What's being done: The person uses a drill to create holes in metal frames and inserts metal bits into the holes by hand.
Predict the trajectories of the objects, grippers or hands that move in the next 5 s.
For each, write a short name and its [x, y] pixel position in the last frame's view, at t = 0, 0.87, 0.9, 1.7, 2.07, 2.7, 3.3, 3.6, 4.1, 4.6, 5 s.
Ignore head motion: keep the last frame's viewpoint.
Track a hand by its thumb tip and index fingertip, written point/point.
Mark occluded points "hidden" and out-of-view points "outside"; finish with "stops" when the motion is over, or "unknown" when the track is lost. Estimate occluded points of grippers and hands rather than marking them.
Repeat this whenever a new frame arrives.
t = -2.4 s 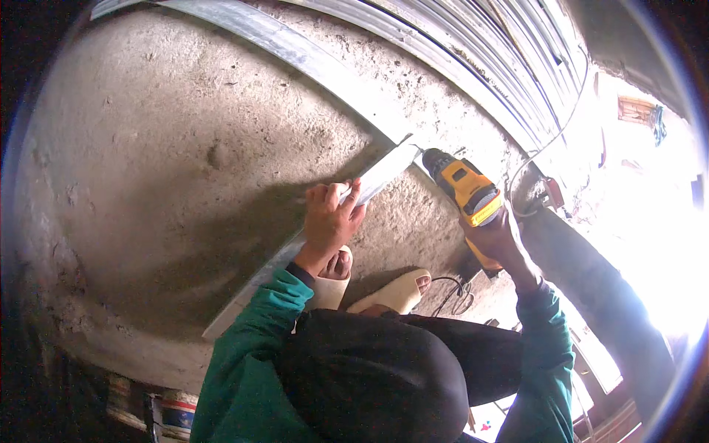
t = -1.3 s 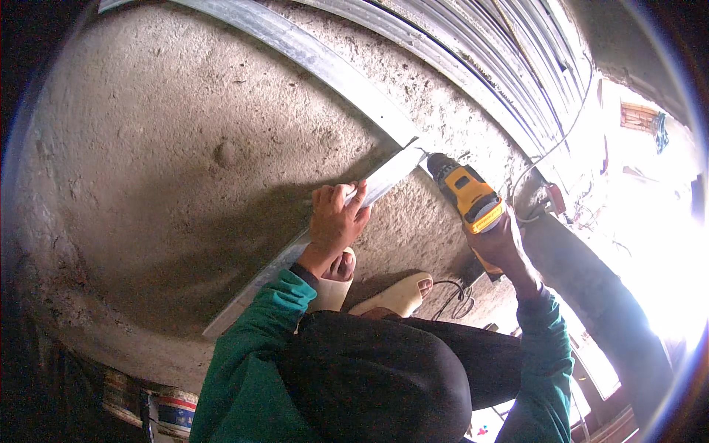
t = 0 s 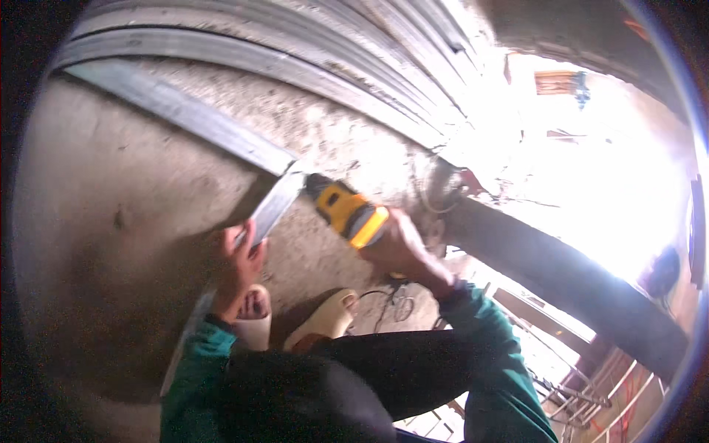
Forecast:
yellow and black cordless drill: [348, 213] [376, 209] [380, 207] [384, 316] [385, 319] [395, 336] [398, 339] [382, 334] [374, 330] [378, 334] [379, 334]
left hand: [263, 240]/[252, 217] [268, 234]/[259, 211] [268, 233]/[259, 209] [371, 276]/[385, 265] [392, 306]/[375, 272] [392, 370]/[408, 311] [381, 368]/[401, 309] [385, 364]/[405, 314] [383, 364]/[406, 316] [370, 368]/[394, 310] [375, 366]/[397, 309]
right hand: [361, 246]/[364, 213] [367, 233]/[372, 213] [369, 233]/[373, 214] [365, 315]/[371, 287] [368, 323]/[360, 302] [389, 336]/[402, 291] [384, 326]/[395, 277] [379, 335]/[385, 299] [377, 323]/[376, 293] [357, 332]/[358, 314] [357, 333]/[359, 307]

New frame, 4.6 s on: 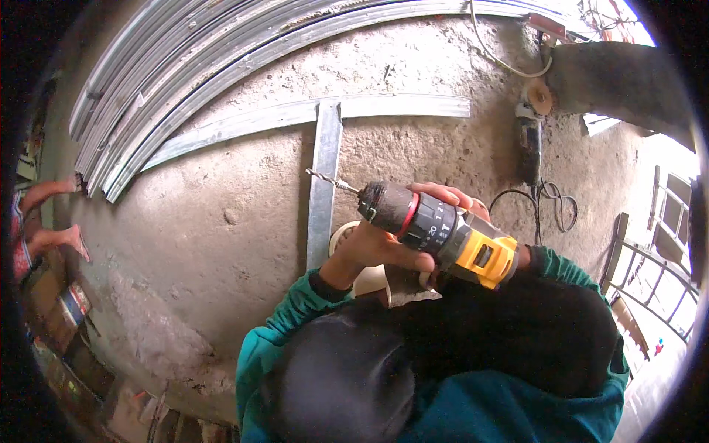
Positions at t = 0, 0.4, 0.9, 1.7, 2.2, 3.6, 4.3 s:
yellow and black cordless drill: [450, 236] [450, 235] [456, 236] [451, 227] [426, 241] [422, 235] [423, 89]
left hand: [422, 281]/[452, 193] [424, 277]/[454, 191] [432, 279]/[455, 199] [426, 243]/[456, 189] [370, 157]/[373, 193] [374, 176]/[372, 190] [341, 187]/[323, 165]
right hand: [433, 240]/[428, 216] [433, 242]/[428, 208] [465, 192]/[441, 185] [437, 233]/[429, 199] [432, 226]/[427, 206] [431, 220]/[418, 202] [419, 123]/[416, 95]

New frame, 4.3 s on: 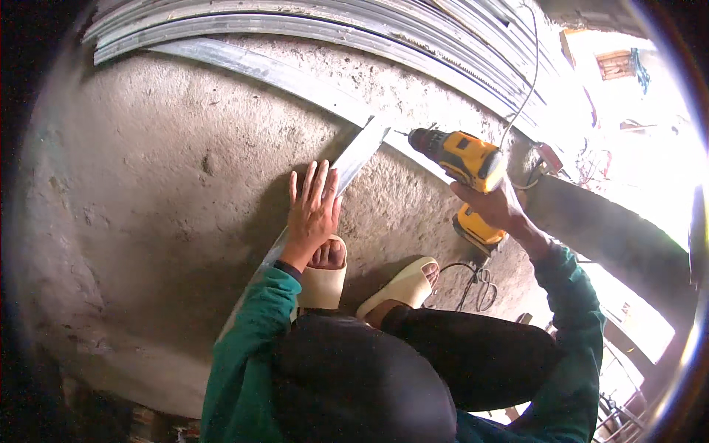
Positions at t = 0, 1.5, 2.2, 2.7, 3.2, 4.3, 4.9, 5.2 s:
yellow and black cordless drill: [470, 164] [456, 158] [453, 157] [455, 156] [458, 155] stops
right hand: [454, 186]/[458, 164] [450, 181]/[464, 150] [446, 182]/[457, 150] [448, 180]/[461, 151] stops

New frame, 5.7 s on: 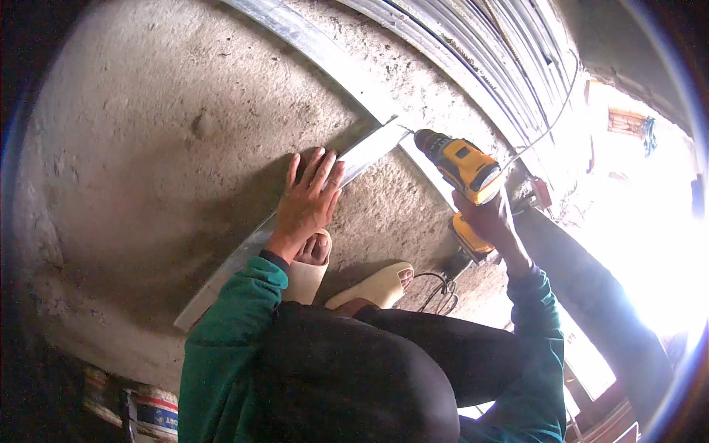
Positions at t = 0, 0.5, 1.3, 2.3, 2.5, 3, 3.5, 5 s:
yellow and black cordless drill: [464, 171] [462, 166] [457, 169] [517, 200] [514, 198] [458, 233] [436, 217] [421, 202]
right hand: [452, 196]/[469, 171] [451, 194]/[469, 168] [453, 194]/[465, 169] [499, 223]/[499, 199] [495, 221]/[495, 201] [457, 239]/[461, 222] [415, 230]/[426, 204] [413, 216]/[427, 199]

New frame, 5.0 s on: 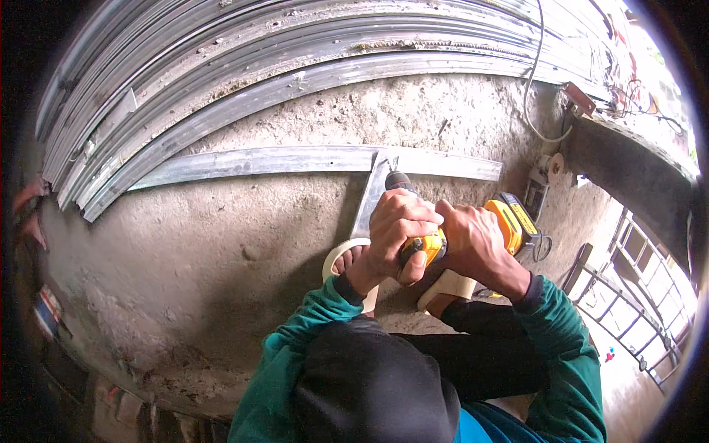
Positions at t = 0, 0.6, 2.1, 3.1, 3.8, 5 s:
yellow and black cordless drill: [429, 236] [434, 237] [432, 236] [453, 247] [439, 260] [441, 265]
left hand: [428, 249]/[432, 225] [439, 245]/[442, 222] [432, 243]/[437, 219] [457, 260]/[465, 243] [425, 197]/[438, 193] [430, 206]/[437, 213]
right hand: [437, 237]/[444, 214] [439, 240]/[444, 212] [439, 241]/[446, 214] [448, 256]/[449, 223] [447, 256]/[453, 240] [447, 258]/[451, 239]

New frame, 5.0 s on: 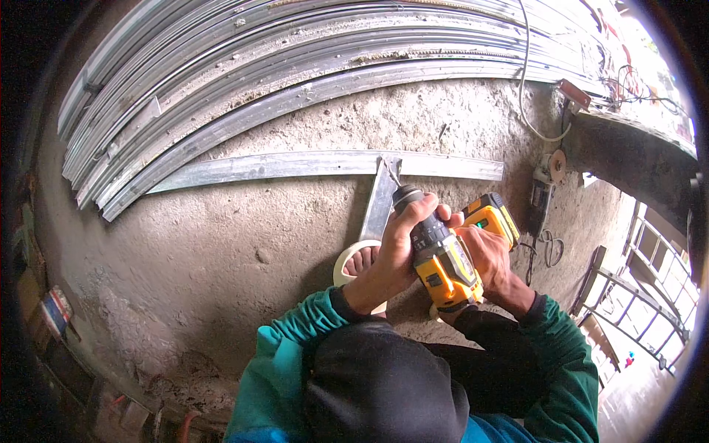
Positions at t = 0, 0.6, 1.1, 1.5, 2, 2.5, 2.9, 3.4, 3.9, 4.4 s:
yellow and black cordless drill: [444, 256] [439, 274] [438, 280] [437, 279] [439, 279] [438, 272] [439, 273] [435, 245] [442, 221] [441, 210]
left hand: [427, 195]/[436, 204] [456, 264]/[453, 253] [458, 286]/[458, 271] [457, 284]/[458, 270] [440, 231]/[438, 228] [432, 213]/[429, 222] [434, 219]/[431, 226] [420, 191]/[427, 200] [419, 165]/[427, 178] [414, 158]/[424, 169]
right hand: [451, 252]/[453, 232] [442, 273]/[448, 253] [446, 278]/[446, 254] [445, 279]/[445, 255] [431, 278]/[436, 253] [433, 271]/[438, 247] [436, 268]/[442, 247] [442, 251]/[440, 228] [448, 231]/[447, 208] [451, 225]/[452, 207]

